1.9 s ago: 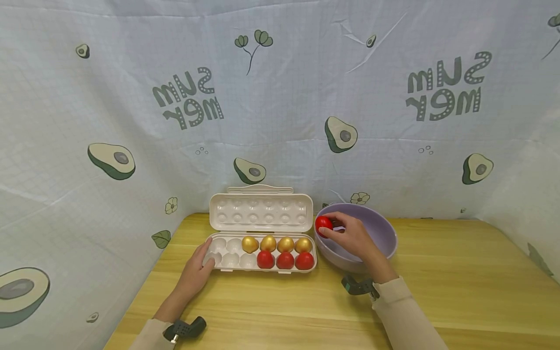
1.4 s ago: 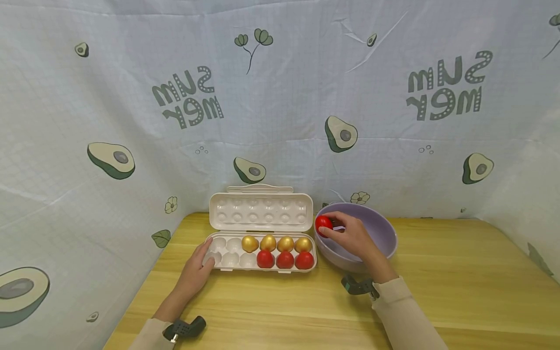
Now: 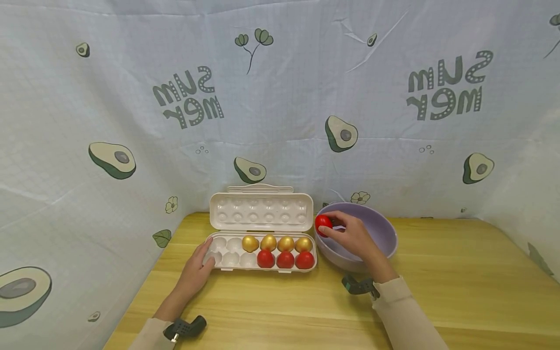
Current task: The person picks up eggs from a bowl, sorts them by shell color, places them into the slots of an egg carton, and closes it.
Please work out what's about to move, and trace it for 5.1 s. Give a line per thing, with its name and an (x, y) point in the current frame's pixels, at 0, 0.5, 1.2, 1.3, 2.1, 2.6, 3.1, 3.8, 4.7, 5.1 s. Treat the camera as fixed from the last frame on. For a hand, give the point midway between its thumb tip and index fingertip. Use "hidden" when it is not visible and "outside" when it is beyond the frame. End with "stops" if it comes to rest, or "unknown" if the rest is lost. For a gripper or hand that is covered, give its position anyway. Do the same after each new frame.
red egg: (324, 225) (322, 224) (314, 223) (311, 224) (300, 228) (297, 228) (296, 230) (291, 233) stops
right hand: (332, 225) (330, 225) (323, 226) (320, 226) (308, 230) (306, 229) (304, 232) (300, 235) stops

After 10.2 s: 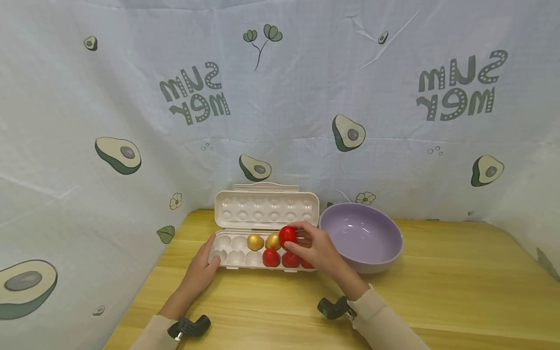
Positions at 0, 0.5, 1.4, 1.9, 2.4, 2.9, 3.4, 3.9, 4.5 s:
red egg: (288, 236) (281, 235) (268, 235) (262, 237) (259, 243) (258, 247) (258, 251) (255, 255) (255, 256)
right hand: (296, 238) (290, 237) (276, 236) (270, 237) (265, 245) (264, 248) (263, 251) (263, 256) (271, 244)

